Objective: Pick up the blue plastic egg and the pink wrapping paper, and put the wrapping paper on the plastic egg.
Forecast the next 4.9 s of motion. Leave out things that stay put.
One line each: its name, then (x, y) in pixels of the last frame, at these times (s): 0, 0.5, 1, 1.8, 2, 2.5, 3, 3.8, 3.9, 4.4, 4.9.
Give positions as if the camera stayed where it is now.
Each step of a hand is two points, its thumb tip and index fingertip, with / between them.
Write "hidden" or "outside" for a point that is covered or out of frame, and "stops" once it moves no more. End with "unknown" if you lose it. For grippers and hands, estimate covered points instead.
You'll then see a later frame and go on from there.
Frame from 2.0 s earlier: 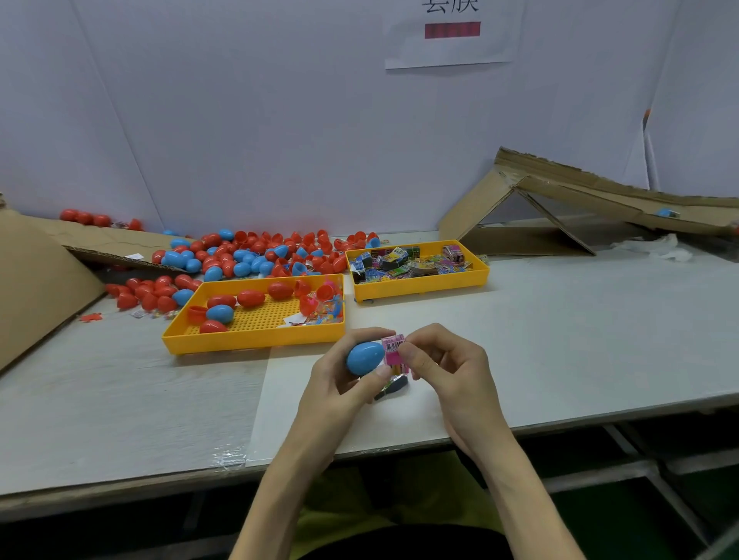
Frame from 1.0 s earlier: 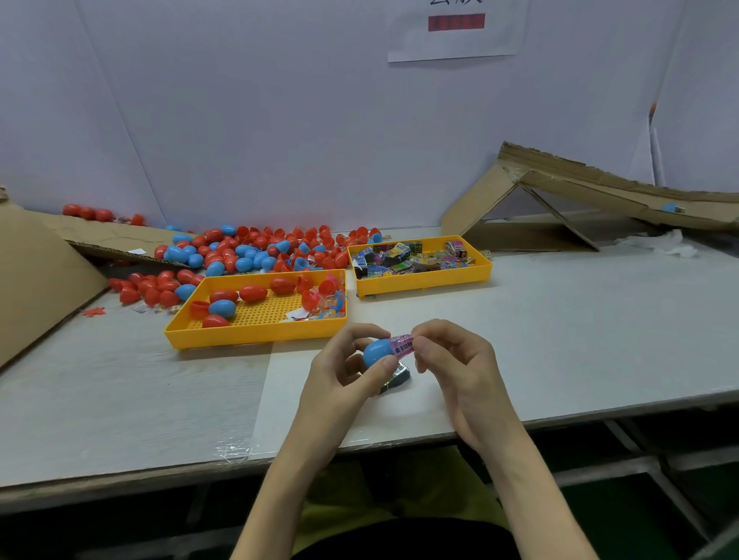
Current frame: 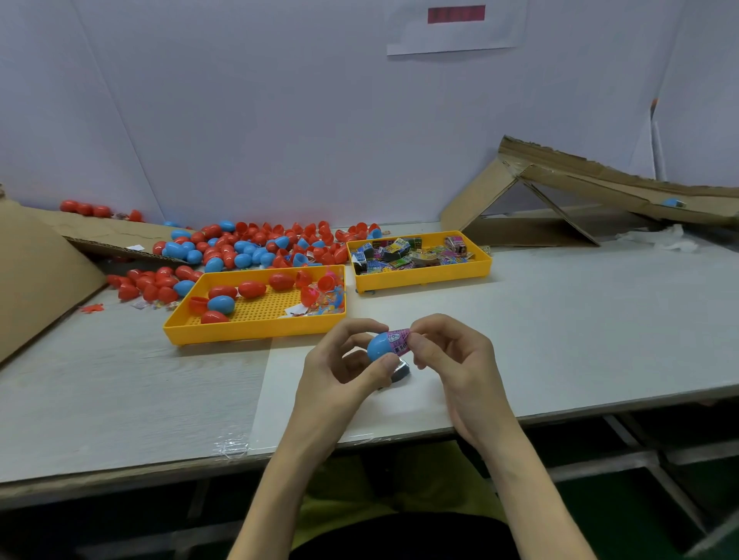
pink wrapper sleeve: (400, 341) (405, 337) (399, 336) (385, 327) (383, 325) (382, 322) (381, 326) (378, 331) stops
left hand: (399, 353)/(392, 328) (400, 348)/(399, 321) (393, 358)/(390, 327) (381, 341)/(376, 331) (384, 344)/(374, 326) (372, 334)/(377, 329) (374, 340)/(375, 333) (369, 335)/(372, 321) (370, 337)/(374, 320) (371, 331)/(379, 312) (371, 336)/(376, 311)
right hand: (410, 337)/(405, 335) (411, 330)/(407, 329) (408, 334)/(403, 328) (385, 350)/(399, 327) (374, 356)/(389, 314) (385, 350)/(396, 311) (383, 358)/(391, 316) (385, 360)/(388, 329) (385, 361)/(389, 332) (385, 361)/(388, 325) (387, 354)/(390, 322)

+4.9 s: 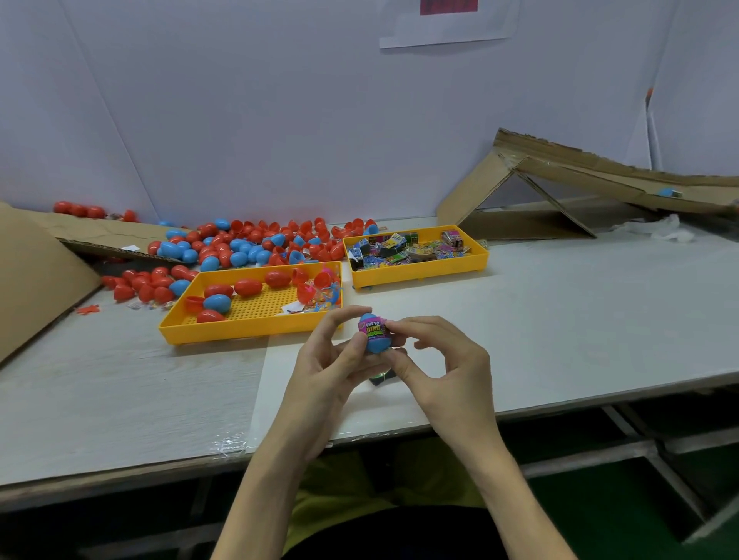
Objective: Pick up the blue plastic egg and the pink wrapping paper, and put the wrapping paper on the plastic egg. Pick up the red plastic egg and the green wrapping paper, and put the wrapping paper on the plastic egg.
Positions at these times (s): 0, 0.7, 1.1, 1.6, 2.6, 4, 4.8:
blue plastic egg: (374, 334) (383, 332) (379, 339) (380, 339) (427, 270) hidden hidden
pink wrapper sleeve: (373, 329) (382, 332) (379, 337) (380, 339) (427, 265) hidden hidden
green wrapper sleeve: (379, 371) (379, 371) (379, 371) (379, 371) (384, 363) (383, 365) (416, 338)
left hand: (367, 331)/(371, 307) (374, 329)/(390, 304) (363, 329)/(381, 310) (358, 328)/(379, 316) (389, 372)/(392, 331) (393, 376)/(393, 341) (393, 377)/(388, 340)
right hand: (383, 349)/(385, 317) (394, 337)/(397, 302) (389, 344)/(390, 315) (394, 345)/(394, 316) (426, 270)/(415, 270) (390, 352)/(389, 334) (426, 325)/(424, 310)

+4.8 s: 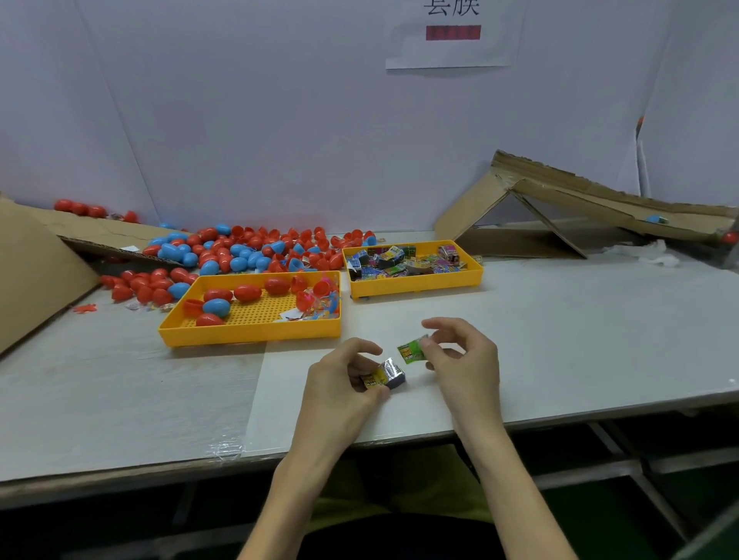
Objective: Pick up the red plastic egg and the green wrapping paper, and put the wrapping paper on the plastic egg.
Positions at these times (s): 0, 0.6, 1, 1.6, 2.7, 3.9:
green wrapper sleeve: (413, 350) (394, 367) (380, 352) (384, 354) (384, 363) (385, 366)
left hand: (388, 387)/(385, 350) (387, 364)/(392, 366) (374, 351)/(378, 355) (383, 349)/(378, 358) (398, 362)/(385, 346) (382, 364)/(386, 353)
right hand: (423, 337)/(421, 322) (394, 351)/(403, 314) (386, 343)/(393, 349) (388, 352)/(386, 351) (392, 362)/(387, 360) (389, 359)/(382, 359)

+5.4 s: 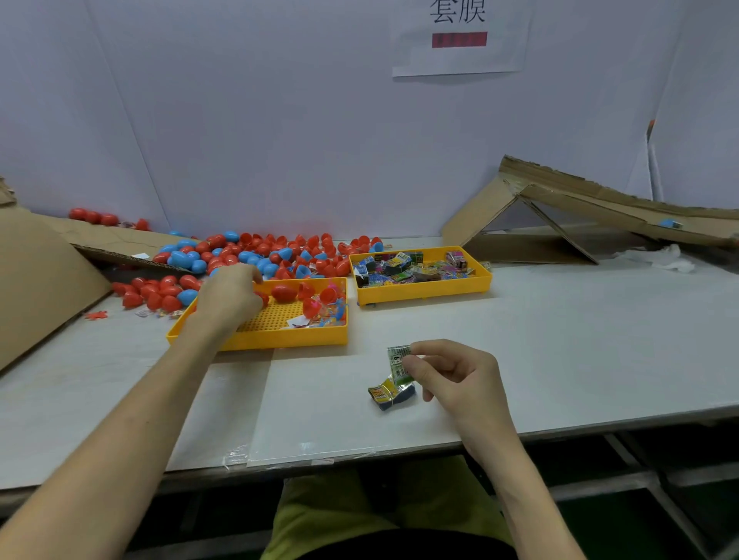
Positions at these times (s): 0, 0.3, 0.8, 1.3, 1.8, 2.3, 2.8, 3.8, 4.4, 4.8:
red plastic egg: (260, 298) (262, 281) (361, 339) (376, 357) (378, 361) (379, 371) stops
green wrapper sleeve: (401, 364) (403, 360) (409, 351) (408, 353) (403, 356) (399, 366) stops
left hand: (257, 295)/(256, 275) (272, 272)/(265, 260) (363, 360)/(357, 317) (370, 361)/(373, 338) (381, 362)/(380, 348) (388, 373)/(386, 343) (386, 376)/(382, 342) (391, 381)/(384, 349) (386, 383)/(378, 353) (388, 384)/(379, 356)
right hand: (401, 358)/(403, 348) (405, 354)/(405, 345) (412, 353)/(413, 340) (414, 355)/(412, 340) (411, 358)/(408, 348) (403, 367)/(402, 359) (401, 366)/(400, 367) (407, 367)/(398, 369) stops

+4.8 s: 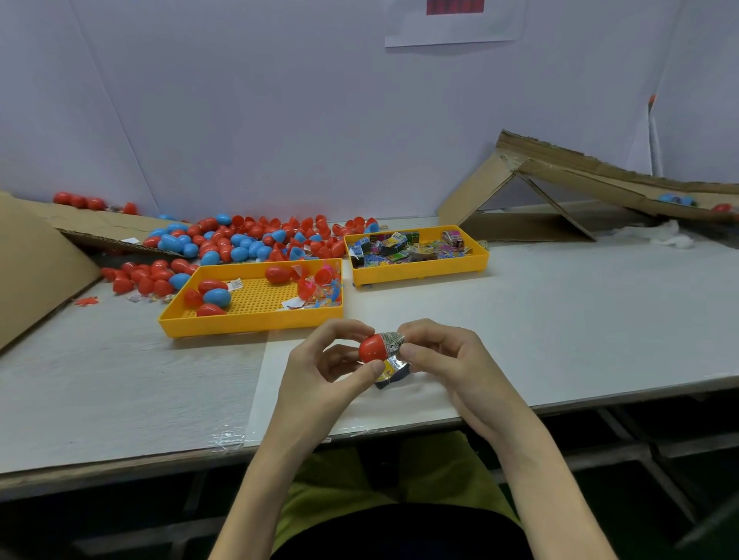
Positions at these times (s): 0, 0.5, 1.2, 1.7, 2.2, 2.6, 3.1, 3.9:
green wrapper sleeve: (391, 343) (389, 342) (388, 338) (385, 342) (370, 331) (378, 329) (378, 325) (379, 332)
left hand: (384, 362)/(375, 334) (384, 364)/(371, 337) (389, 365)/(374, 335) (395, 371)/(371, 350) (385, 357)/(361, 343) (383, 353)/(374, 338) (378, 347)/(371, 320) (381, 345)/(392, 334)
right hand: (401, 348)/(390, 347) (399, 346)/(390, 346) (393, 352)/(392, 343) (389, 356)/(400, 333) (373, 365)/(378, 328) (382, 359)/(389, 324) (384, 359)/(397, 320) (383, 366)/(401, 328)

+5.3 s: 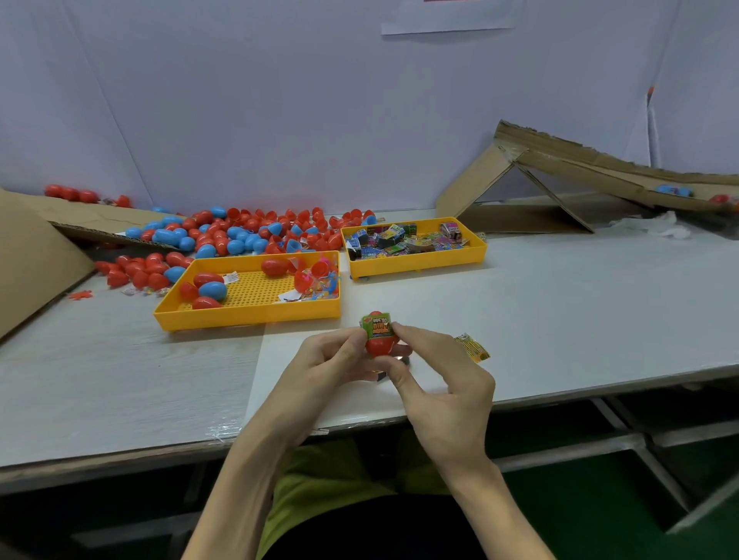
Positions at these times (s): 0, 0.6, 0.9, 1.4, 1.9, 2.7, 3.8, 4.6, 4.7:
red plastic egg: (379, 336) (377, 337) (379, 338) (377, 338) (378, 338) (377, 333) (383, 342) (387, 352) (387, 352)
green wrapper sleeve: (376, 326) (374, 329) (378, 332) (376, 331) (376, 337) (377, 332) (381, 333) (384, 342) (383, 342)
left hand: (365, 323)/(398, 332) (367, 326)/(383, 310) (369, 329)/(387, 313) (368, 328)/(385, 313) (376, 338)/(386, 312) (368, 327)/(379, 306) (379, 335)/(388, 316) (392, 356)/(387, 328) (391, 356)/(388, 328)
right hand: (382, 359)/(396, 322) (377, 363)/(396, 315) (383, 367)/(394, 329) (377, 365)/(390, 323) (386, 364)/(395, 331) (388, 354)/(389, 313) (402, 347)/(402, 344) (394, 352)/(400, 355) (396, 352)/(400, 355)

